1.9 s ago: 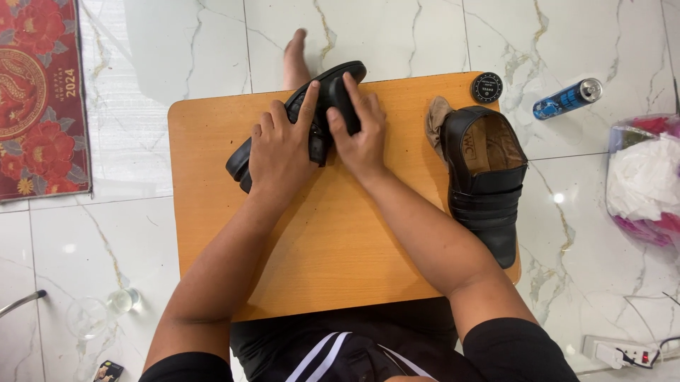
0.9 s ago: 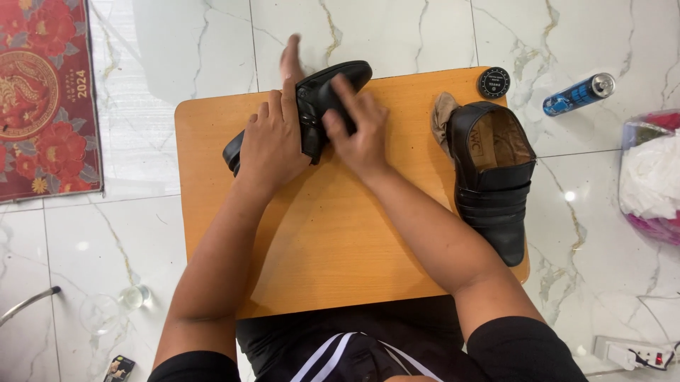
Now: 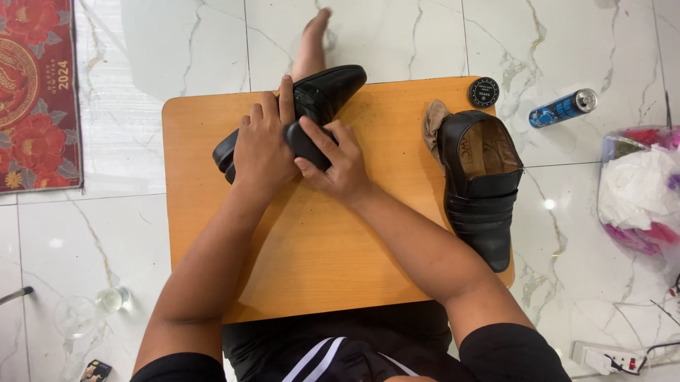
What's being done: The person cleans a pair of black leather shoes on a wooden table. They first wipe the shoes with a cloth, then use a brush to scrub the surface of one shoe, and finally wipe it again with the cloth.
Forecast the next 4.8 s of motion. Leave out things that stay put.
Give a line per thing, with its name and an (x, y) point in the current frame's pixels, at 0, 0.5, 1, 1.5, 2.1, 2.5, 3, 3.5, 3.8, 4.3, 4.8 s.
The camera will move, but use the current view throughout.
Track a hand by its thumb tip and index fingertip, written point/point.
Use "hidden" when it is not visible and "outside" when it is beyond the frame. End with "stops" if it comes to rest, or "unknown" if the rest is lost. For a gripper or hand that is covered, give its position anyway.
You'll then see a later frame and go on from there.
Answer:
black shoe brush: (309, 144) (340, 102) (309, 145) (334, 108) (334, 106) (316, 127) (331, 112) (314, 131) (315, 133) (321, 121) (330, 112)
left hand: (291, 136)/(282, 76) (293, 142)/(280, 77) (294, 137)/(284, 78) (297, 138)/(283, 77) (294, 142)/(280, 81) (293, 143)/(277, 80) (297, 145)/(282, 81) (297, 154)/(283, 83) (293, 153)/(284, 80) (302, 139)/(282, 80) (297, 137)/(284, 79)
right hand: (295, 160)/(303, 120) (332, 106)/(344, 72) (295, 162)/(302, 120) (322, 117)/(334, 78) (328, 111)/(340, 76) (308, 138)/(312, 100) (327, 119)/(332, 80) (306, 144)/(312, 101) (303, 146)/(311, 101) (314, 134)/(323, 90) (325, 119)/(331, 81)

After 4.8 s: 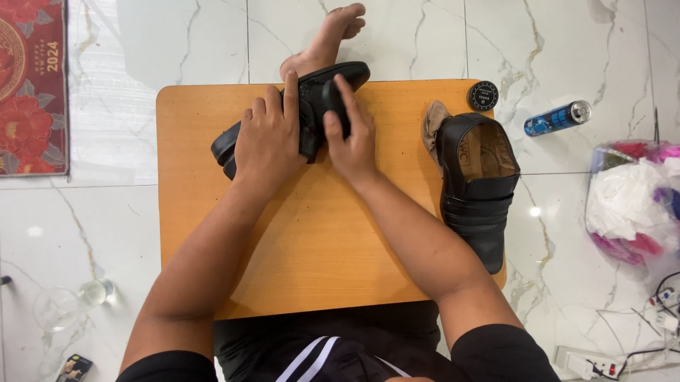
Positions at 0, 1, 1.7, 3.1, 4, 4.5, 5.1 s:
black shoe brush: (335, 108) (340, 106) (340, 107) (315, 135) (340, 106) (334, 113) (321, 127)
right hand: (329, 115)/(338, 76) (334, 114)/(343, 77) (336, 114)/(343, 77) (303, 150)/(311, 104) (334, 114)/(340, 72) (327, 118)/(335, 78) (311, 140)/(321, 94)

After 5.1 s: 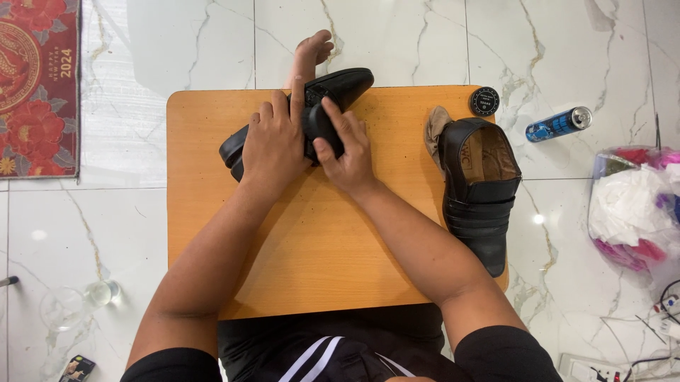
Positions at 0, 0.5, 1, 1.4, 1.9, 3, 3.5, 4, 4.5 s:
black shoe brush: (324, 129) (332, 118) (342, 115) (340, 113) (328, 124) (330, 118) (340, 110) (333, 122) (341, 113)
left hand: (301, 147)/(296, 77) (302, 137)/(291, 78) (299, 146)/(297, 78) (298, 147)/(293, 80) (300, 146)/(294, 77) (299, 131)/(291, 77) (297, 128)/(291, 76) (302, 130)/(294, 78) (296, 126)/(291, 77)
right hand: (315, 143)/(325, 98) (324, 128)/(332, 88) (335, 120)/(345, 82) (335, 120)/(343, 80) (319, 135)/(330, 95) (319, 127)/(327, 93) (330, 116)/(346, 80) (323, 130)/(336, 94) (330, 118)/(347, 83)

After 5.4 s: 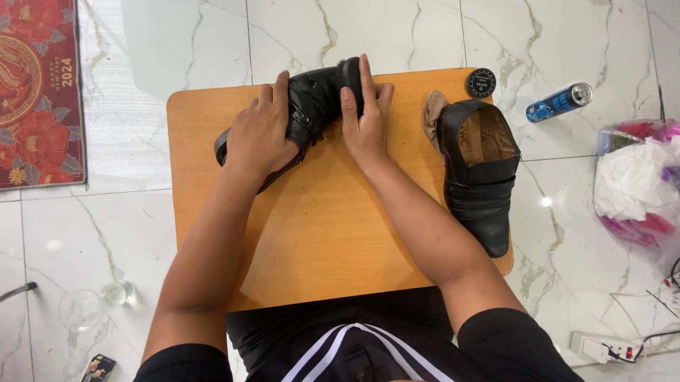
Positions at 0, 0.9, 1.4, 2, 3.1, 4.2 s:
black shoe brush: (352, 87) (307, 137) (339, 94) (317, 113) (335, 103) (316, 130)
right hand: (343, 92)/(362, 59) (304, 153)/(301, 113) (337, 99)/(346, 68) (316, 119)/(316, 84) (335, 111)/(335, 78) (312, 146)/(311, 103)

